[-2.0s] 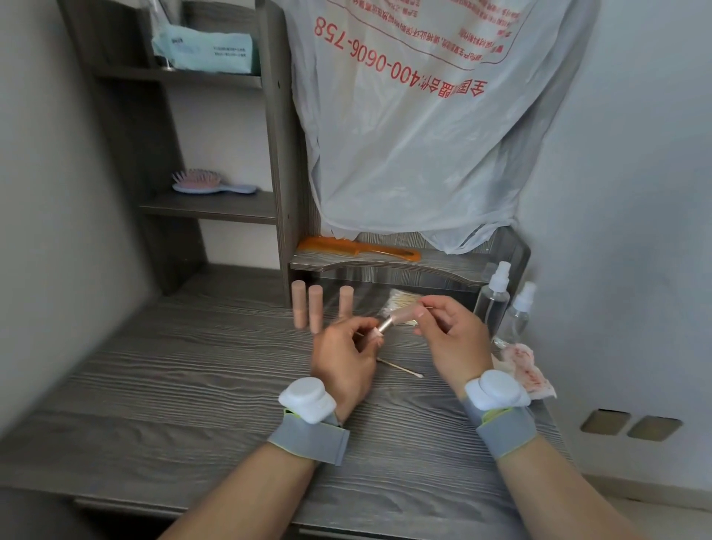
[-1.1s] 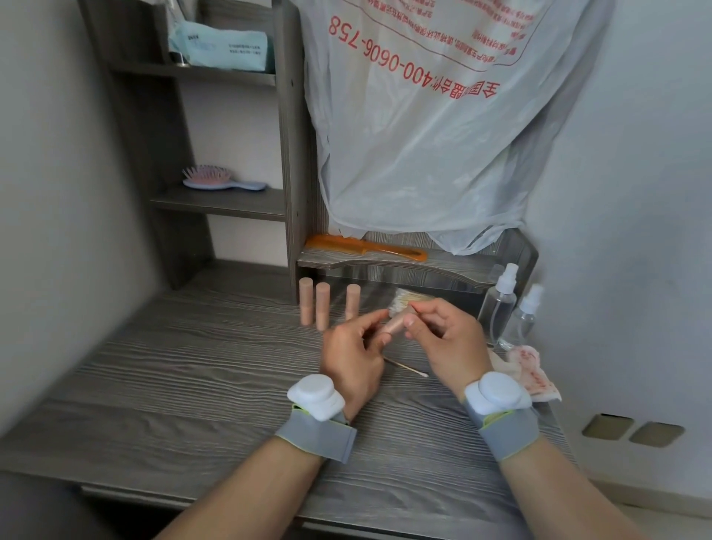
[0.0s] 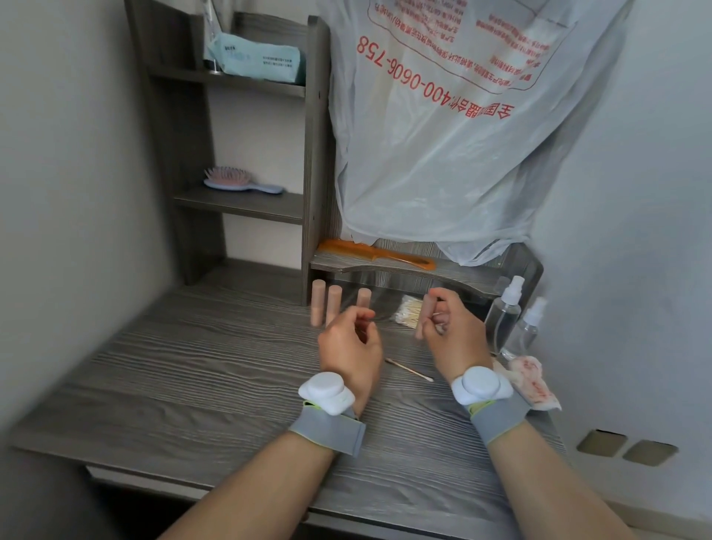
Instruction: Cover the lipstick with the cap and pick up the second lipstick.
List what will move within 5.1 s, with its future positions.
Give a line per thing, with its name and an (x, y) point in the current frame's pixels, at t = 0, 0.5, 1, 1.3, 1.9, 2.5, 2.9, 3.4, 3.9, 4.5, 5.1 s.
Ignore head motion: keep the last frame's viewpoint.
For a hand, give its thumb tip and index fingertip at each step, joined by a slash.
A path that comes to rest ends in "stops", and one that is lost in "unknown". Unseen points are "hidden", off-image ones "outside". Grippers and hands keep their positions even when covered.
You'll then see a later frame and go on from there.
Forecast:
pink lipstick tube: (361, 316) (361, 316) (361, 316) (368, 318) (382, 322) (406, 339) (406, 341) (406, 344) (401, 328) (395, 320) (385, 319)
translucent pink lipstick cap: (364, 297) (364, 297) (364, 297) (368, 299) (391, 309) (420, 334) (420, 336) (420, 338) (446, 330) (436, 341) (433, 343)
pink-stained white tissue: (531, 383) (531, 383) (531, 383) (531, 383) (531, 383) (531, 383) (531, 383) (531, 383) (531, 383) (531, 383) (484, 378)
left hand: (371, 321)/(374, 312) (367, 320)/(360, 300) (370, 322)/(366, 299) (370, 318)/(371, 301) (388, 322)/(385, 307) (418, 337)/(414, 335) (425, 339)/(414, 337) (431, 342)/(396, 354) (398, 337)/(392, 342) (391, 331)/(391, 331) (387, 327)/(389, 322)
right hand: (426, 320)/(426, 292) (429, 305)/(442, 275) (373, 315)/(373, 275) (371, 312)/(367, 286) (393, 313)/(396, 297) (422, 336)/(415, 324) (427, 334)/(417, 329) (431, 331)/(419, 330) (462, 323)/(449, 309) (441, 340)/(433, 325) (500, 356)/(495, 334)

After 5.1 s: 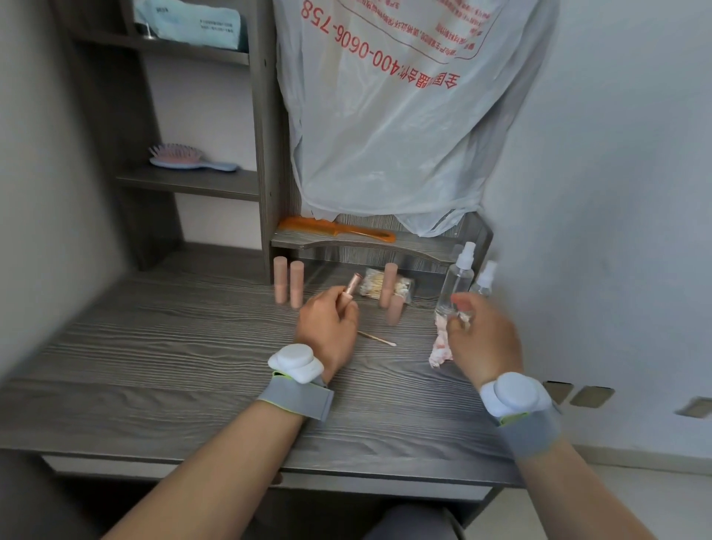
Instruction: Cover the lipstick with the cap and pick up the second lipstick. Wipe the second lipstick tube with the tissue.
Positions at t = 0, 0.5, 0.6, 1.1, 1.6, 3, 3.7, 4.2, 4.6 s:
pink lipstick tube: (348, 292) (350, 291) (350, 289) (350, 288) (338, 286) (349, 271) (351, 267) stops
pink-stained white tissue: (443, 340) (446, 336) (446, 337) (419, 304) (363, 303) (370, 273) (372, 278) stops
left hand: (350, 298)/(352, 294) (357, 297)/(356, 285) (358, 295)/(356, 282) (357, 294)/(352, 277) (348, 290)/(345, 278) (358, 274)/(362, 260) (355, 275)/(357, 252) (357, 279)/(360, 257) (356, 273)/(365, 260)
right hand: (456, 318)/(451, 298) (437, 342)/(448, 326) (443, 340)/(441, 332) (422, 297)/(409, 290) (369, 285)/(349, 291) (369, 262)/(365, 257) (361, 269)/(358, 259) stops

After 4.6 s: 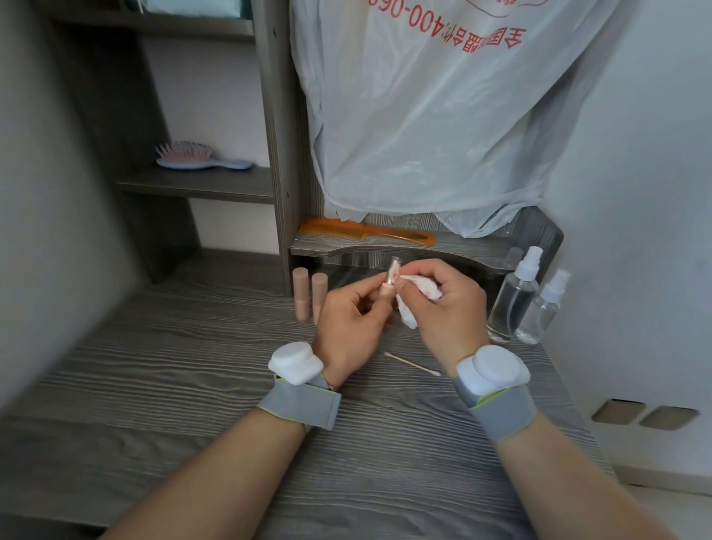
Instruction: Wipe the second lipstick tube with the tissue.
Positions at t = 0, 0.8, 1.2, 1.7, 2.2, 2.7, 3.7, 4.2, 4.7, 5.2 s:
pink lipstick tube: (389, 281) (389, 279) (388, 277) (388, 281) (388, 279) (389, 278) (391, 282) (387, 294) stops
left hand: (390, 287)/(400, 270) (386, 287)/(396, 272) (387, 294)/(391, 279) (389, 297)/(389, 276) (386, 294)/(391, 272) (384, 295)/(392, 271) (387, 296)/(393, 280) (393, 306)/(395, 280) (391, 308)/(391, 284) (392, 304)/(389, 286)
right hand: (401, 281)/(397, 275) (410, 272)/(411, 268) (395, 288)/(396, 281) (398, 288)/(397, 280) (395, 285)/(397, 279) (395, 284)/(397, 278) (398, 283)/(399, 278) (405, 279)/(406, 274) (411, 274)/(414, 270) (403, 279)/(405, 275)

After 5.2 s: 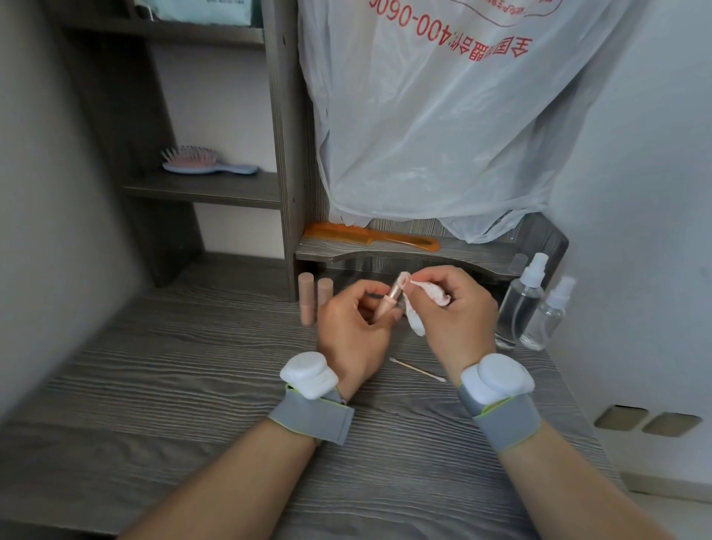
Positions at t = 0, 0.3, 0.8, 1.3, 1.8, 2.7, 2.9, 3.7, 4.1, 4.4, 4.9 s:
pink lipstick tube: (389, 298) (390, 284) (393, 290) (387, 279) (396, 277) (393, 276) (398, 280) (401, 282) (404, 280) (402, 286) (391, 289)
pink-stained white tissue: (423, 298) (415, 302) (418, 301) (414, 299) (420, 300) (409, 300) (405, 293) (404, 296) (408, 298) (408, 297) (400, 299)
left hand: (398, 310)/(394, 291) (390, 299)/(394, 284) (400, 305)/(400, 279) (393, 297)/(386, 279) (395, 298)/(392, 278) (397, 297)/(387, 275) (402, 301)/(396, 276) (393, 297)/(403, 281) (398, 300)/(407, 289) (406, 304)/(403, 283) (396, 297)/(395, 274)
right hand: (409, 284)/(411, 281) (402, 296)/(399, 286) (410, 294)/(407, 283) (400, 295)/(400, 283) (411, 281)/(418, 278) (409, 278)/(401, 268) (400, 282)/(395, 268) (402, 280)/(401, 273) (406, 277)/(405, 275) (407, 277)/(404, 274) (399, 280)/(395, 282)

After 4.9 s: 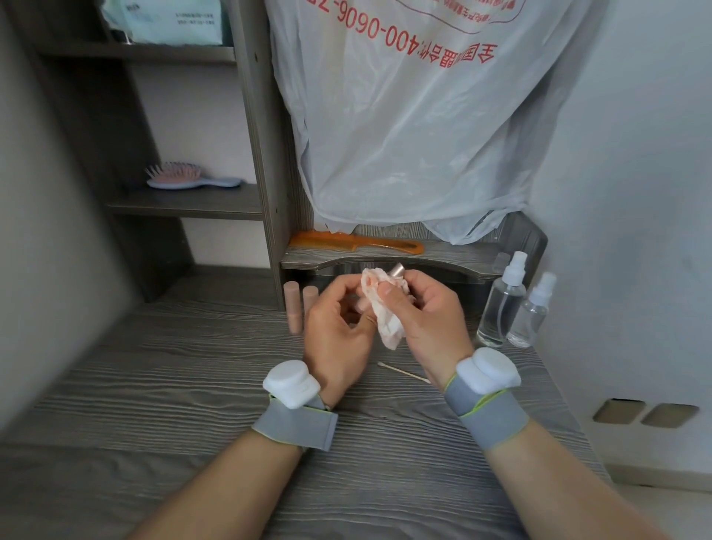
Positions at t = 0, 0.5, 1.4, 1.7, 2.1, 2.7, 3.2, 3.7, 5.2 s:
pink lipstick tube: (374, 294) (378, 291) (377, 300) (375, 301) (377, 299) (382, 297) (380, 296) (379, 281) (370, 310)
pink-stained white tissue: (383, 304) (388, 303) (397, 297) (397, 298) (399, 296) (399, 298) (397, 298) (402, 297) (469, 303)
left hand: (379, 302)/(376, 279) (381, 305)/(379, 281) (392, 302)/(391, 280) (389, 303)/(383, 287) (392, 305)/(385, 285) (385, 301)/(391, 293) (385, 303)/(393, 288) (377, 298)/(384, 282) (377, 318)/(371, 309)
right hand: (381, 285)/(378, 287) (385, 283)/(381, 282) (393, 275)/(386, 278) (395, 273)/(386, 277) (396, 272)/(388, 281) (395, 274)/(390, 276) (396, 274)/(387, 274) (400, 273)/(390, 275) (479, 274)/(482, 272)

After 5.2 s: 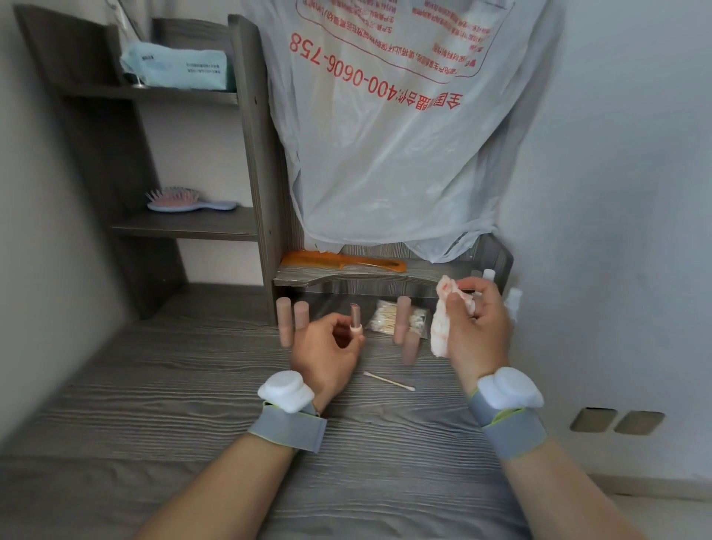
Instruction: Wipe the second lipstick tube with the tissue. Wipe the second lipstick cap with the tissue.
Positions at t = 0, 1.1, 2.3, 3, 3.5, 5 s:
translucent pink lipstick cap: (411, 349) (402, 338) (367, 315) (378, 323) (372, 316) (378, 322)
pink-stained white tissue: (445, 315) (431, 352) (407, 361) (416, 356) (406, 356) (403, 354)
left hand: (363, 331)/(357, 322) (381, 334)/(370, 300) (376, 319)/(365, 292) (377, 321)/(369, 306) (370, 315)/(359, 303) (365, 310)/(362, 298)
right hand: (453, 289)/(455, 287) (410, 314)/(410, 336) (384, 327)/(384, 324) (398, 330)/(403, 323) (383, 337)/(384, 318) (389, 329)/(387, 319)

